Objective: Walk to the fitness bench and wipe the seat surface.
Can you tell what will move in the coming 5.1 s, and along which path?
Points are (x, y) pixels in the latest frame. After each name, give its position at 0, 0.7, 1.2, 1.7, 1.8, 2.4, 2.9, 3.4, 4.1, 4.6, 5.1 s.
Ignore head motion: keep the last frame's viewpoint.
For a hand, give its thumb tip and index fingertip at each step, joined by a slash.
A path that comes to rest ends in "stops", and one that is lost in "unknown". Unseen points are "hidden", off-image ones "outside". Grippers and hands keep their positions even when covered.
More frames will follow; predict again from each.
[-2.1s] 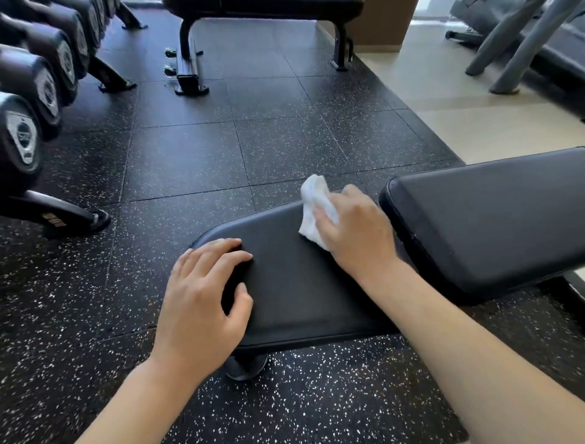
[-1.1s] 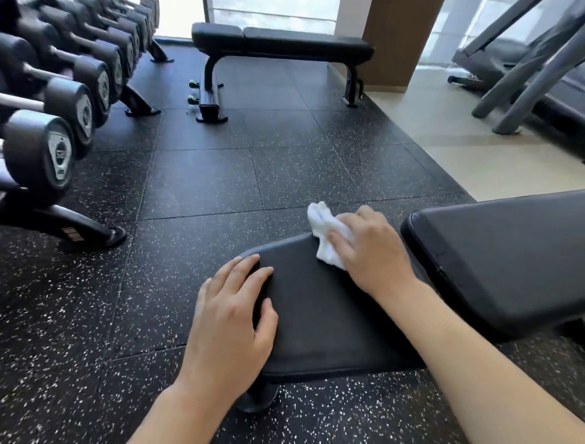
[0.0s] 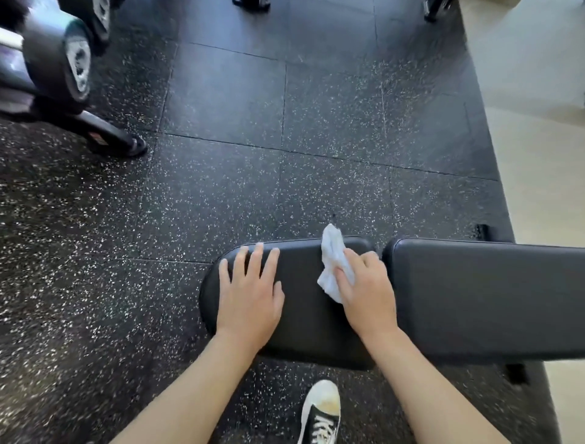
white cleaning wipe: (334, 263) (351, 231) (315, 238) (268, 239) (277, 241) (248, 242) (224, 249) (211, 301) (222, 256) (332, 232) (362, 243)
left hand: (273, 284)/(268, 254) (275, 284)/(266, 251) (274, 285)/(262, 254) (273, 284)/(257, 255) (274, 284)/(259, 254) (265, 305)/(256, 270) (258, 329)/(253, 293) (284, 352)/(268, 342) (279, 341)/(263, 299) (308, 272)/(301, 241) (318, 260)/(311, 234)
right hand: (355, 260)/(345, 246) (348, 219)/(360, 232) (315, 224)/(328, 237) (265, 224)/(274, 235) (280, 233)/(293, 241) (239, 230)/(265, 242) (210, 241)/(240, 242) (192, 349)/(203, 331) (217, 252)/(242, 251) (334, 224)/(348, 238) (368, 243)/(372, 242)

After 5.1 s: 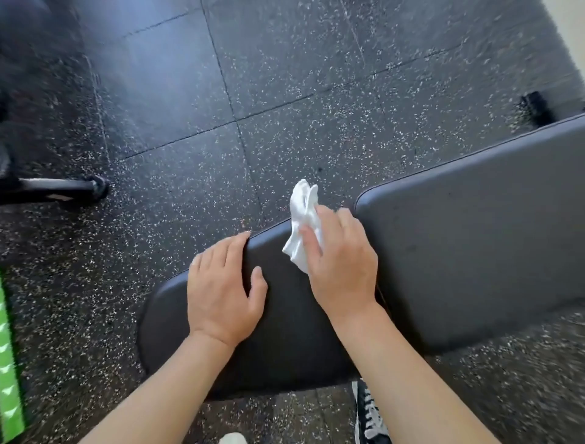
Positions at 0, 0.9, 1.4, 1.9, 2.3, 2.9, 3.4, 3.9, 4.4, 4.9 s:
white cleaning wipe: (303, 225) (339, 291) (343, 353) (211, 412) (351, 383) (369, 370) (309, 386) (304, 242) (311, 310) (299, 236)
right hand: (306, 225)/(320, 216) (342, 295)/(353, 300) (341, 359)/(363, 345) (223, 418)/(236, 395) (365, 389)/(359, 383) (387, 376)/(377, 378) (306, 383)/(311, 394) (301, 255)/(311, 258) (313, 315)/(327, 308) (300, 237)/(315, 235)

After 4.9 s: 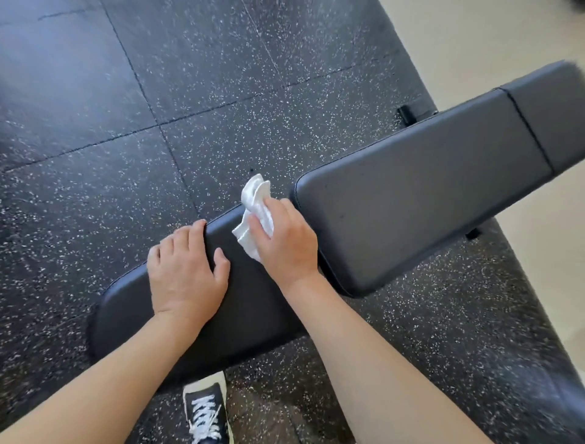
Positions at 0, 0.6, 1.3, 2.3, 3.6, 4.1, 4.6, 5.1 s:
white cleaning wipe: (253, 216) (335, 274) (320, 247) (322, 169) (298, 173) (363, 233) (317, 263) (333, 196)
left hand: (216, 251)/(197, 227) (268, 238)/(250, 208) stops
right hand: (255, 216)/(267, 214) (342, 276)/(341, 259) (329, 247)/(326, 230) (334, 163)/(329, 151) (300, 168)/(307, 170) (369, 227)/(362, 209) (327, 266)/(324, 250) (338, 196)/(341, 182)

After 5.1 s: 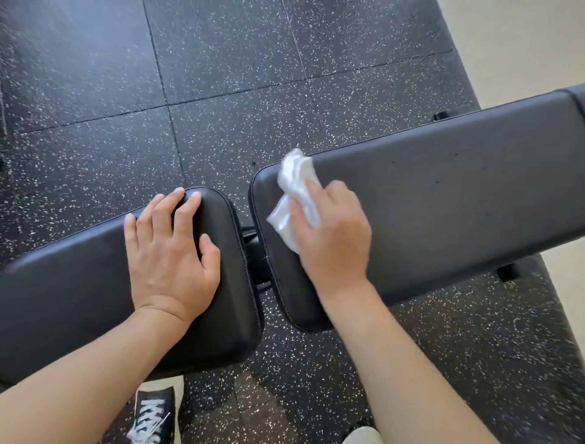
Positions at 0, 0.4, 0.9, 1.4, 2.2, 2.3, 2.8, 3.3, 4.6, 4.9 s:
white cleaning wipe: (295, 198) (325, 241) (274, 192) (391, 271) (419, 247) (423, 250) (351, 138) (339, 150) (342, 173) (417, 206)
left hand: (203, 237)/(189, 197) (203, 237)/(189, 197) (204, 239)/(193, 199) (316, 212)/(305, 168) (318, 215)/(303, 176) (317, 214)/(302, 176) (318, 214)/(302, 177) (318, 215)/(301, 177) (319, 210)/(301, 176) (315, 215)/(303, 175)
right hand: (300, 199)/(310, 182) (334, 241)/(339, 212) (275, 193)/(290, 169) (400, 271)/(406, 235) (427, 247)/(437, 225) (428, 248)/(440, 225) (360, 137)/(359, 114) (345, 149)/(351, 149) (341, 183)/(353, 172) (426, 203)/(430, 192)

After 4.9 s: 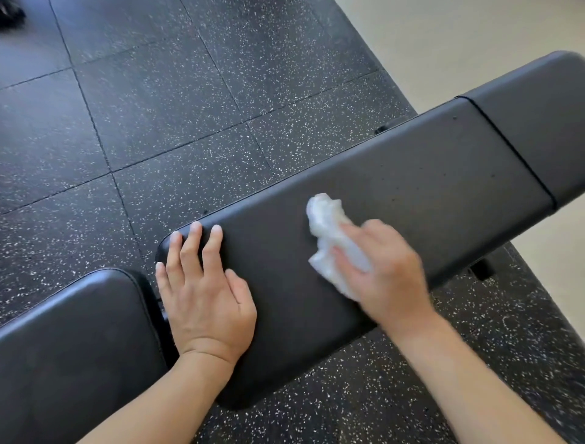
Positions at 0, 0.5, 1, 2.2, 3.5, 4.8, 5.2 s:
white cleaning wipe: (333, 243) (249, 242) (370, 241) (219, 183) (439, 262) (332, 153) (415, 164)
left hand: (227, 274)/(210, 234) (227, 274)/(210, 233) (226, 273)/(208, 235) (228, 275)/(209, 232) (324, 232)/(314, 200) stops
right hand: (340, 239)/(343, 225) (249, 254)/(259, 238) (372, 243)/(378, 236) (223, 183)/(229, 159) (451, 257)/(438, 241) (337, 154)/(343, 150) (418, 160)/(417, 151)

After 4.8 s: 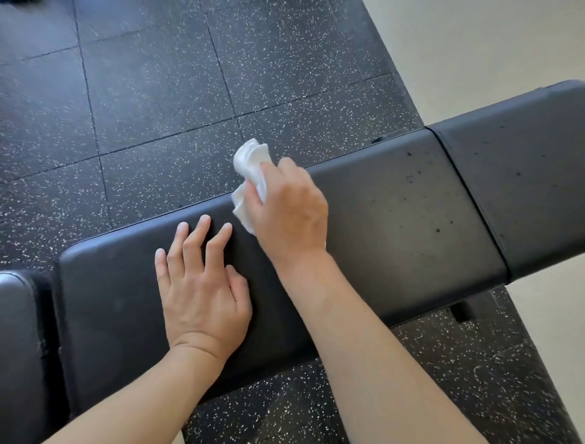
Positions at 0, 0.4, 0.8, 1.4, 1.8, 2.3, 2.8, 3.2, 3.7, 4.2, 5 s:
white cleaning wipe: (251, 181) (344, 204) (209, 173) (271, 160) (271, 250) (271, 188) (330, 295) (253, 185) (373, 208) (282, 293) (292, 267)
right hand: (255, 183)/(268, 178) (344, 202)/(351, 189) (207, 177)/(218, 166) (272, 155)/(286, 155) (270, 253)/(289, 242) (266, 186)/(283, 181) (327, 291)/(345, 287) (253, 191)/(269, 183) (364, 202)/(388, 210) (284, 290)/(306, 290) (292, 268)/(312, 264)

